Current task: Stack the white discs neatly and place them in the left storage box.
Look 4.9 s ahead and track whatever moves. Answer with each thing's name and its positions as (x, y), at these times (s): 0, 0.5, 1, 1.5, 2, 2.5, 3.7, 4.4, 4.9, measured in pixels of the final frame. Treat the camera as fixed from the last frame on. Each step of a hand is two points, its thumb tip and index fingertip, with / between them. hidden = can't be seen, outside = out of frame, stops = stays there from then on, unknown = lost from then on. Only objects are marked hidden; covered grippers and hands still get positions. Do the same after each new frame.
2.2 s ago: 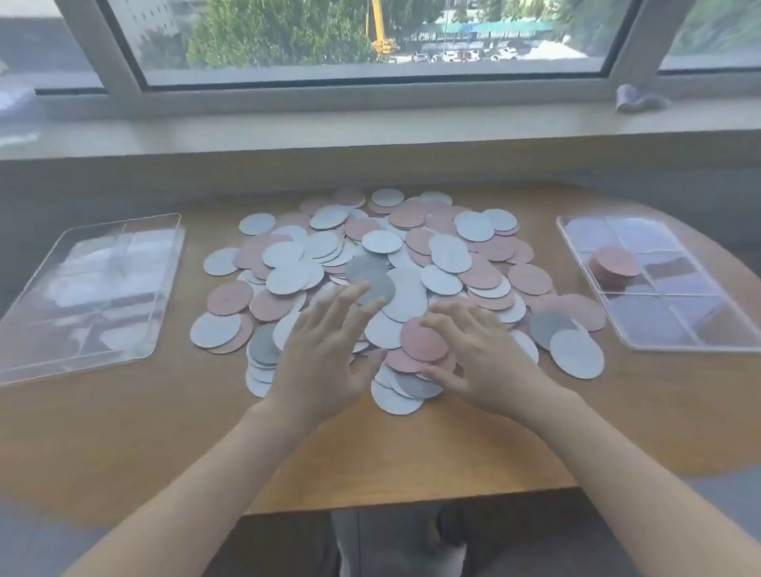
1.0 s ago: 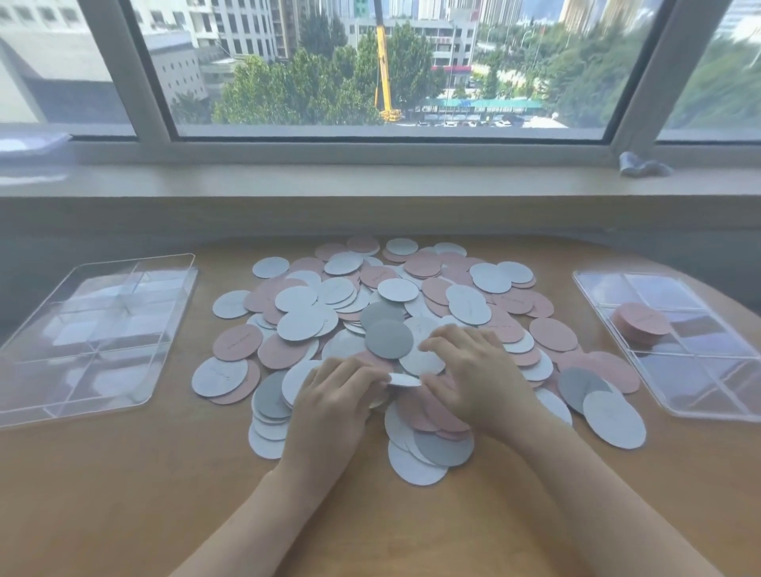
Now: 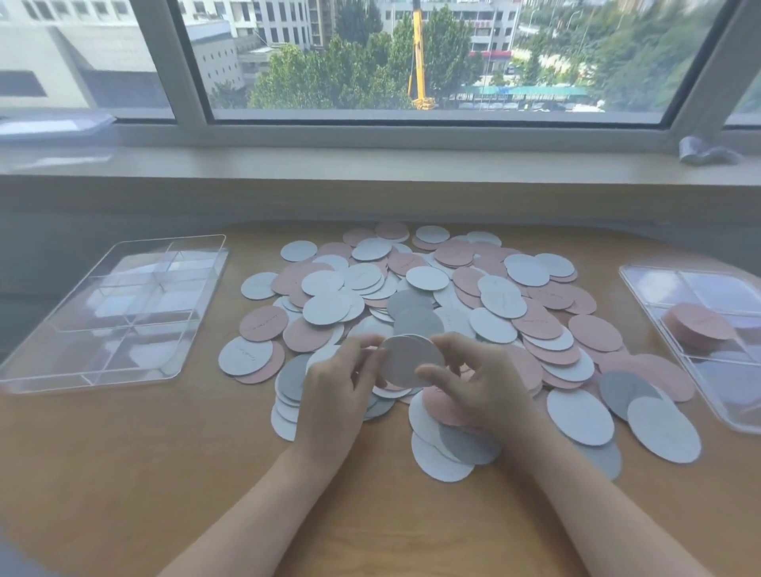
stack of white discs: (411, 360) (439, 344) (436, 348) (424, 364) (420, 370) (423, 364) stops
white disc: (327, 307) (328, 303) (330, 299) (413, 370) hidden hidden hidden hidden hidden
white disc: hidden hidden (332, 368) (331, 369) (331, 369) (330, 369) (371, 345) hidden hidden
white disc: hidden hidden hidden hidden hidden hidden hidden (348, 368) (325, 360)
left hand: (381, 350)/(384, 346) (349, 323)/(345, 303) (346, 292)/(339, 294) (386, 362)/(409, 345) (365, 366)/(382, 347) (344, 377)/(343, 340) (343, 351)/(355, 339) (361, 374)/(350, 341) (334, 365)/(336, 330)
right hand: (418, 363)/(415, 353) (447, 347)/(442, 340) (447, 354)/(440, 341) (438, 359)/(422, 334) (431, 371)/(431, 355) (435, 367)/(435, 349) (425, 361)/(433, 349) (432, 364)/(429, 345) (431, 362)/(430, 344)

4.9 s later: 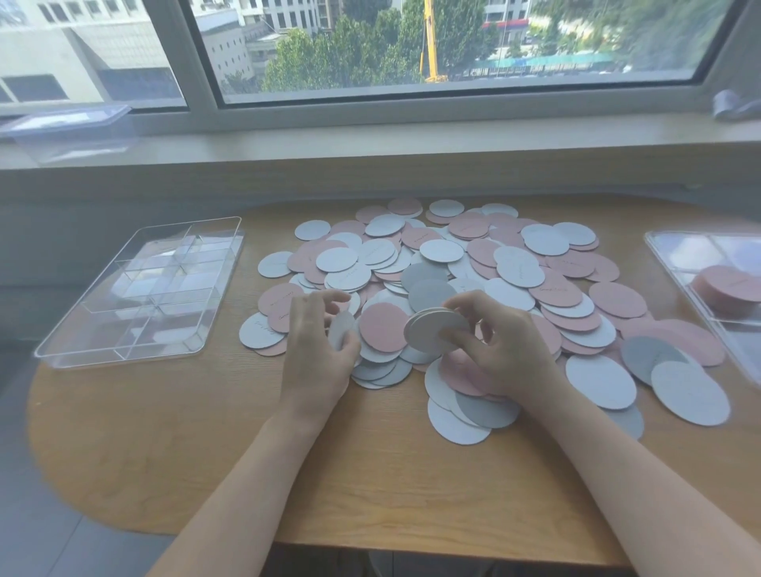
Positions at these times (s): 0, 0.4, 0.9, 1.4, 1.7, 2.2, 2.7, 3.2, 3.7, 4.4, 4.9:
stack of white discs: (435, 331) (432, 333) (426, 332) (439, 318) (435, 333) (433, 346) (430, 350) (432, 339) (436, 332) (450, 318) (451, 315)
white disc: (341, 331) (334, 311) (414, 332) hidden hidden hidden hidden hidden hidden hidden hidden
white disc: hidden (366, 355) (363, 347) (360, 341) (379, 341) (377, 329) (379, 320) (399, 332) hidden hidden hidden
pair of white discs: (455, 420) (455, 420) (455, 420) (455, 420) (455, 420) (455, 420) (455, 420) (455, 420) (455, 420) (460, 422) (453, 400)
pink disc: (384, 327) (384, 327) (384, 327) (384, 327) (404, 344) (411, 364) (401, 343) (404, 376) stops
left hand: (350, 336)/(351, 301) (338, 307)/(327, 293) (376, 329)/(386, 314) (380, 347)/(365, 327) (388, 343)/(384, 328) (367, 317)/(373, 310) (364, 314)/(370, 306) (382, 325)/(391, 314) (412, 364)/(416, 315) (458, 416)/(447, 391) (428, 364)/(445, 377)
right hand: (447, 331)/(446, 312) (441, 331)/(447, 320) (439, 329)/(442, 312) (453, 319)/(452, 302) (445, 333)/(437, 306) (444, 341)/(443, 329) (441, 347)/(441, 336) (441, 337)/(443, 325) (450, 332)/(443, 314) (465, 321)/(460, 304) (467, 319)/(463, 302)

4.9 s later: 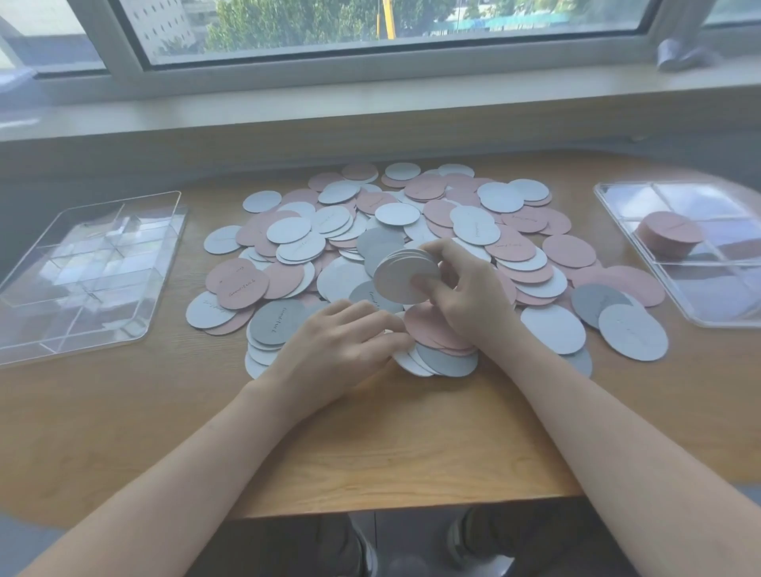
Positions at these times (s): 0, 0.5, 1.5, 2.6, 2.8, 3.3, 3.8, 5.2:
stack of white discs: (405, 276) (405, 276) (375, 297) (382, 302) (384, 302) (384, 302) (383, 302) (399, 286)
pair of white discs: (410, 359) (326, 275) (363, 299) hidden hidden hidden hidden hidden
white disc: hidden (290, 361) hidden (271, 365) (273, 363) (275, 329) (267, 304) hidden
left hand: (383, 326)/(402, 338) (300, 283)/(300, 286) (351, 300)/(340, 278) (265, 388)/(277, 350) (270, 380)/(281, 357) (245, 337)/(266, 327) (232, 291)/(243, 290) (316, 286)/(323, 261)
right hand: (421, 278)/(416, 261) (418, 280)/(414, 261) (389, 308)/(383, 279) (397, 308)/(383, 282) (401, 309)/(383, 283) (397, 310)/(386, 286) (396, 310)/(385, 286) (401, 296)/(393, 268)

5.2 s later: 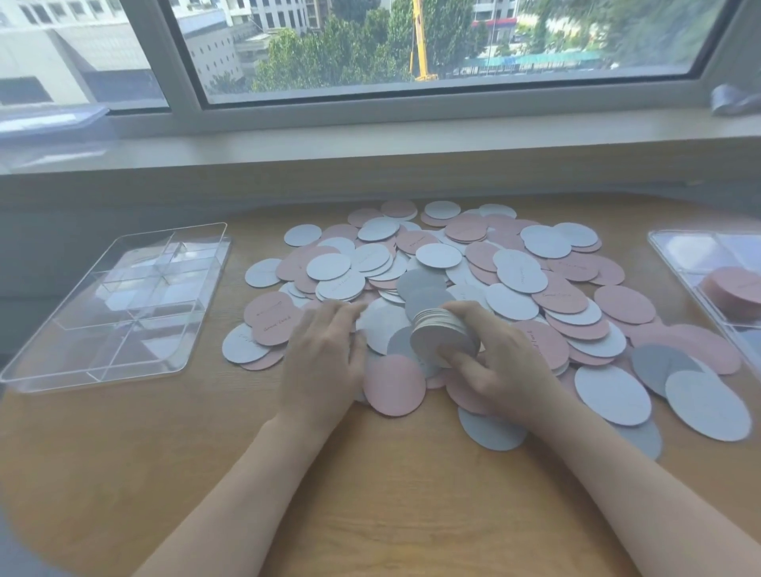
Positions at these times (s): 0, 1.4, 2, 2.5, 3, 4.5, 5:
stack of white discs: (442, 337) (424, 345) (442, 332) (441, 333) (440, 334) (428, 340) (443, 330)
white disc: (386, 328) (386, 328) (386, 328) (380, 325) (381, 324) (418, 345) hidden
left hand: (355, 330)/(364, 304) (392, 324)/(399, 320) (387, 328)/(364, 303) (388, 336)/(376, 312) (384, 329)/(372, 309) (407, 335)/(411, 326) (393, 340)/(377, 316)
right hand: (445, 347)/(437, 317) (426, 358)/(422, 307) (442, 343)/(443, 302) (440, 344)/(439, 303) (439, 345)/(438, 306) (426, 355)/(424, 306) (441, 342)/(445, 295)

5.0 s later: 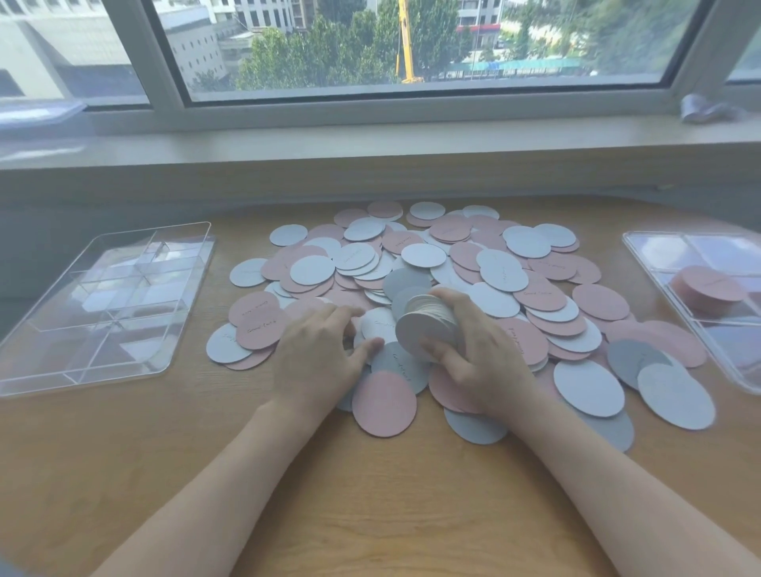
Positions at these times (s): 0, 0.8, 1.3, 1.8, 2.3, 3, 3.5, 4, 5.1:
stack of white discs: (428, 327) (437, 320) (422, 337) (432, 328) (432, 327) (427, 328) (416, 336) (414, 338) (399, 329)
white disc: (376, 327) (377, 315) (419, 348) hidden hidden hidden hidden hidden hidden
white disc: hidden hidden (378, 330) (380, 330) (364, 312) (402, 347) (415, 348) hidden hidden
left hand: (379, 338)/(364, 315) (357, 313)/(352, 300) (380, 326)/(371, 311) (381, 333)/(366, 318) (351, 310)/(344, 303) (391, 340)/(385, 332) (399, 346)/(388, 320) (398, 353)/(397, 306) (390, 341)/(383, 293)
right hand: (426, 339)/(430, 293) (429, 329)/(440, 284) (414, 346)/(418, 296) (422, 335)/(432, 289) (423, 335)/(432, 289) (422, 335)/(424, 292) (404, 357)/(411, 300) (403, 356)/(413, 297) (420, 339)/(421, 304)

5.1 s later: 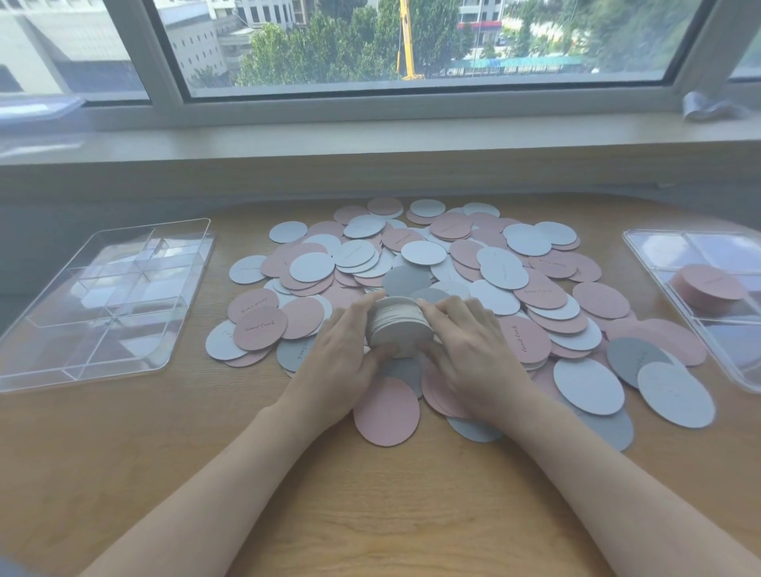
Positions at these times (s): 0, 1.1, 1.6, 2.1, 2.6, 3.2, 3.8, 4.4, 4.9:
white disc: (224, 341) (224, 341) (224, 341) (229, 342) (235, 342) (213, 319) (306, 323) (381, 344) hidden
left hand: (390, 338)/(383, 290) (401, 348)/(392, 300) (363, 320)/(347, 278) (273, 344)/(242, 300) (272, 355)/(238, 304) (217, 311)/(207, 284) (301, 302)/(298, 295) (371, 336)/(368, 329) (387, 346)/(368, 289)
right hand: (421, 337)/(422, 301) (418, 343)/(421, 293) (416, 337)/(415, 303) (418, 338)/(416, 305) (418, 339)/(414, 305) (418, 340)/(414, 307) (414, 340)/(412, 311) (412, 338)/(417, 311) (403, 351)/(413, 310)

